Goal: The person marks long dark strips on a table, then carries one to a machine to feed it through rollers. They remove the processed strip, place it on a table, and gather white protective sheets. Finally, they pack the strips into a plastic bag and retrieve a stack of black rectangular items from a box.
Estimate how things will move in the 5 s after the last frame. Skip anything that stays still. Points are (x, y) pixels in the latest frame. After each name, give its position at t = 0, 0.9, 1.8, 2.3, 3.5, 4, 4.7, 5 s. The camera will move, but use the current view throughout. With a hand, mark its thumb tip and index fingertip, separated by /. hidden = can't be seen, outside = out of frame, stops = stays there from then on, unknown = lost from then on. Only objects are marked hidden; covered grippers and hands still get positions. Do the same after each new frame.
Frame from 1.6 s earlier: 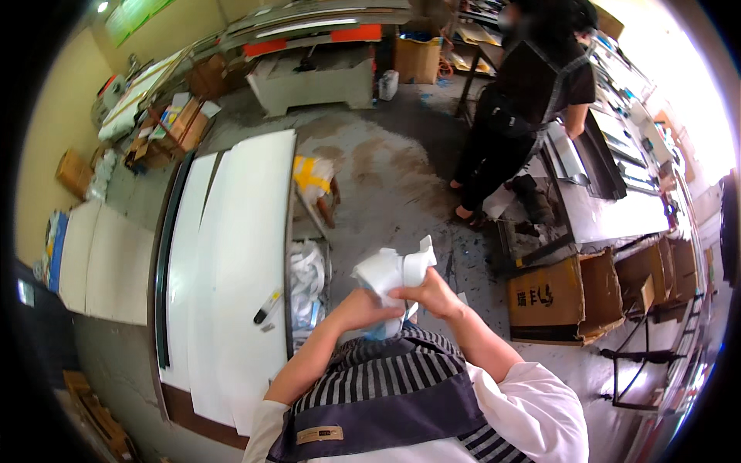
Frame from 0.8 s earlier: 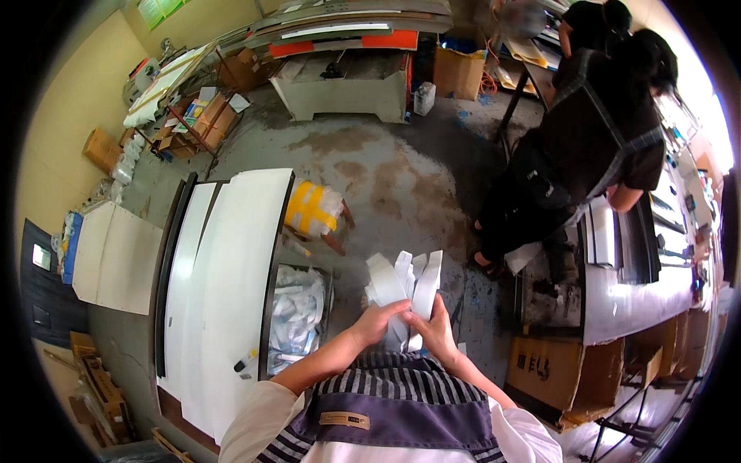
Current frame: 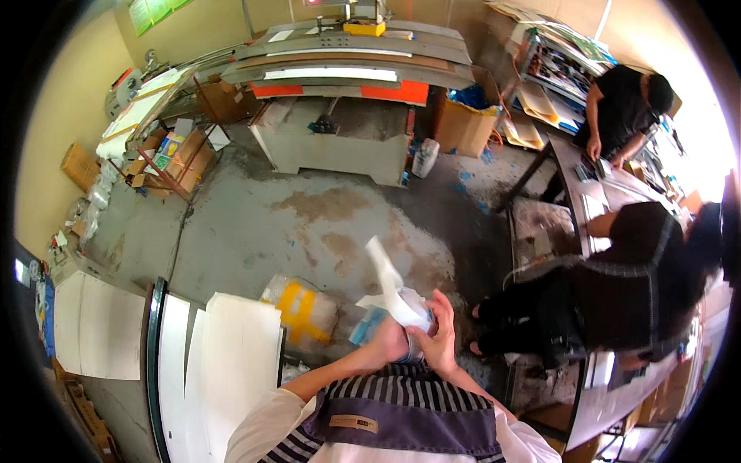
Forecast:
bundle of white and blue film strips: (401, 306) (306, 167) (229, 206) (271, 181) (266, 195) (274, 203) (308, 160) (299, 146)
left hand: (406, 299)/(425, 299) (304, 157)/(312, 147) (239, 208)/(242, 208) (254, 189)/(252, 203) (258, 176)/(260, 208) (270, 209)/(281, 223) (302, 161)/(317, 163) (289, 146)/(305, 148)
right hand: (411, 329)/(426, 302) (318, 156)/(324, 150) (246, 179)/(245, 189) (274, 165)/(269, 184) (261, 184)/(260, 200) (256, 179)/(249, 208) (161, 326)/(160, 324) (157, 323)/(157, 324)

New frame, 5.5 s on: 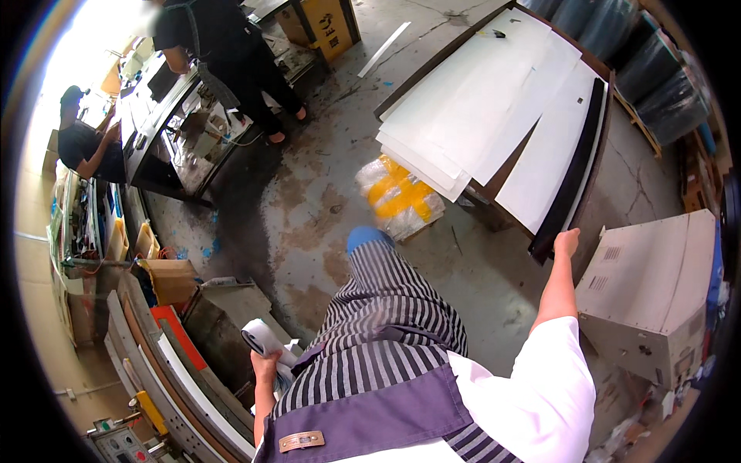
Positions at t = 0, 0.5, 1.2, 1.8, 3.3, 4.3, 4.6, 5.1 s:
bundle of white and blue film strips: (269, 345) (271, 321) (293, 338) (291, 329) (266, 173) (335, 197) (339, 196) (334, 170)
left hand: (279, 353)/(267, 341) (279, 328)/(272, 317) (298, 344)/(293, 327) (298, 338)/(294, 318) (269, 169)/(261, 168) (338, 194)/(337, 192) (344, 196)/(342, 193) (338, 170)/(336, 161)
right hand: (569, 233)/(571, 233) (570, 236)/(574, 236) (572, 239)/(575, 240) (572, 240)/(577, 240) (455, 274)/(460, 273) (397, 224)/(400, 219) (361, 200)/(366, 187) (346, 189)/(344, 176)

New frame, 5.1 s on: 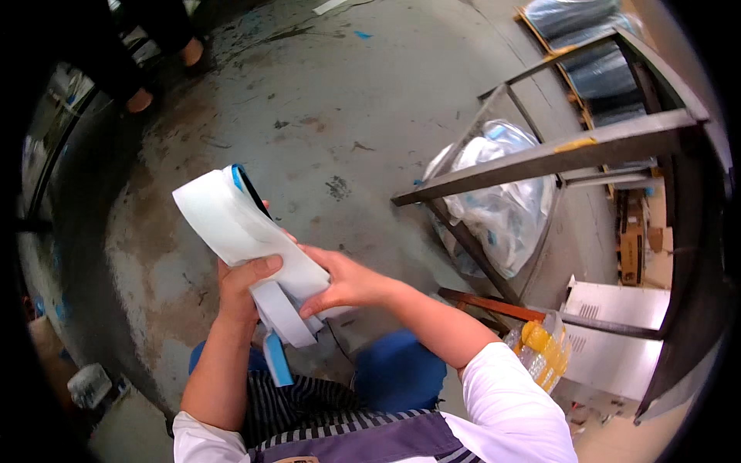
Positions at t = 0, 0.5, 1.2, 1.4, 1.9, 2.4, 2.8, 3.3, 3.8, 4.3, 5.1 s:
bundle of white and blue film strips: (255, 243) (329, 220) (350, 211) (350, 221) (316, 201) (315, 200) (323, 197) (316, 194) (303, 191) (299, 195) (312, 200)
clear plastic bag of film scraps: (496, 199) (496, 199) (496, 199) (496, 199) (496, 199) (498, 197) (497, 212) (500, 213) (491, 216) (489, 222) (487, 209)
left hand: (276, 263)/(263, 206) (345, 218)/(350, 196) (360, 237)/(360, 225) (359, 237)/(359, 225) (336, 214)/(326, 202) (336, 217)/(325, 199) (339, 213)/(331, 201) (329, 212)/(328, 202) (316, 211)/(315, 198) (310, 217)/(310, 201) (317, 229)/(315, 213)
right hand: (303, 317)/(281, 252) (329, 262)/(333, 237) (337, 260)/(357, 203) (335, 259)/(367, 195) (446, 220)/(449, 218) (503, 203)/(503, 206) (472, 262)/(458, 262) (431, 276)/(432, 262) (425, 283)/(436, 273) (362, 239)/(360, 217) (435, 225)/(436, 224)

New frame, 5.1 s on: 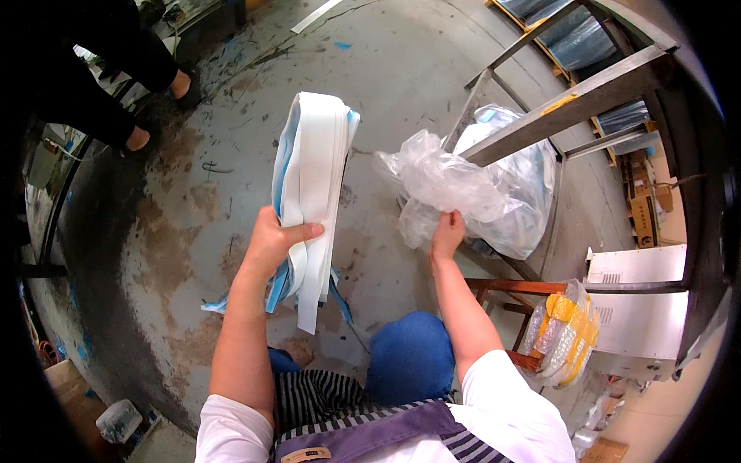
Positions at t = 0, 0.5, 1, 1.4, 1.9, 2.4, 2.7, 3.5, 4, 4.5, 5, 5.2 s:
bundle of white and blue film strips: (310, 203) (336, 218) (381, 289) (422, 295) (415, 289) (431, 292) (421, 294) (437, 297) (446, 285) hidden hidden hidden
clear plastic bag of film scraps: (486, 188) (490, 184) (492, 194) (496, 214) (485, 208) (490, 212) (488, 209) (484, 212) (490, 207) (499, 202) (494, 192) (490, 194)
left hand: (320, 229)/(316, 215) (338, 247)/(333, 229) (388, 301)/(382, 283) (450, 259)/(448, 249) (442, 241)/(428, 225) (450, 256)/(445, 243) (433, 256)/(432, 244) (455, 264)/(458, 240) (436, 262)/(413, 249) (417, 289)/(433, 280) (415, 301)/(419, 303) (409, 287)/(416, 278)
right hand: (438, 213)/(440, 212) (435, 181)/(458, 175) (474, 243)/(485, 222) (476, 324)/(484, 313) (450, 274)/(461, 265) (450, 275)/(460, 276) (443, 280)/(451, 280) (455, 275)/(450, 268) (458, 262)/(461, 251) (471, 237)/(467, 229) (488, 182)/(494, 176) (452, 226)/(457, 214)

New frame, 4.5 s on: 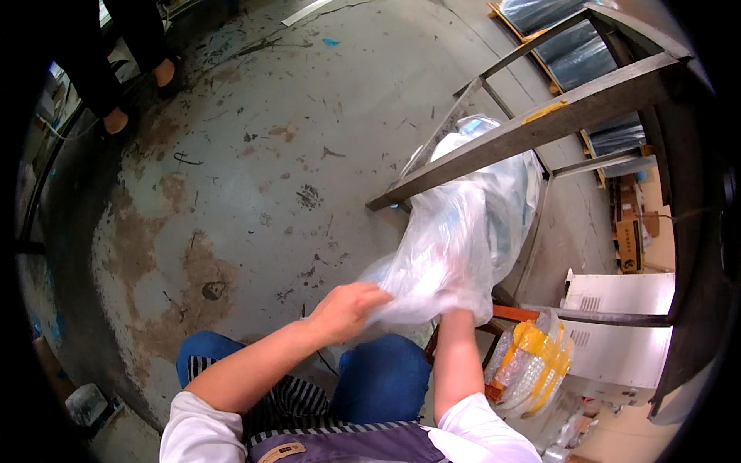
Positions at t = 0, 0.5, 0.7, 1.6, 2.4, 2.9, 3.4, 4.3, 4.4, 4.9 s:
clear plastic bag of film scraps: (467, 220) (466, 209) (460, 213) (464, 222) (471, 210) (469, 200) (481, 195) (473, 167) stops
left hand: (368, 307)/(386, 298) (366, 319)/(370, 321) (359, 304)/(368, 294) (384, 309)/(368, 280) (415, 277)/(423, 263) (400, 268)/(411, 251) (230, 363)/(234, 345) (221, 433)/(221, 425) (219, 442)/(220, 435) outside
right hand: (439, 252)/(437, 243) (464, 195)/(472, 189) (418, 240)/(426, 227) (423, 273)/(409, 262) (423, 280)/(410, 268) (441, 227)/(440, 214) (434, 213)/(438, 209) (405, 240)/(419, 229) (375, 258)/(384, 245) outside

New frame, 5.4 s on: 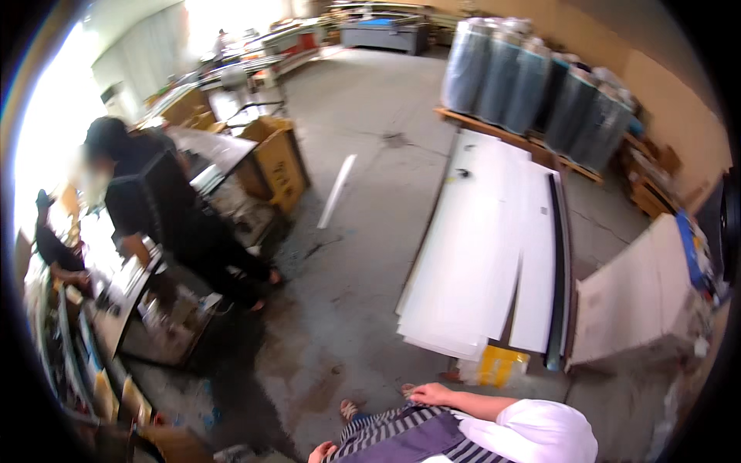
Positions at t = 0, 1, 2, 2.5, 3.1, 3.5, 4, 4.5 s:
left hand: (336, 449)/(333, 442) (274, 383)/(286, 381) (269, 327)/(272, 329) (232, 352)/(237, 350) (260, 274)/(261, 271) (272, 236)/(271, 234) (317, 147)/(319, 146) (327, 111)/(325, 112)
right hand: (411, 399)/(414, 398) (322, 359)/(323, 361) (352, 314)/(356, 310) (327, 323)/(328, 320) (357, 291)/(362, 288) (375, 246)/(378, 245) (394, 193)/(399, 196) (390, 133)/(392, 135)

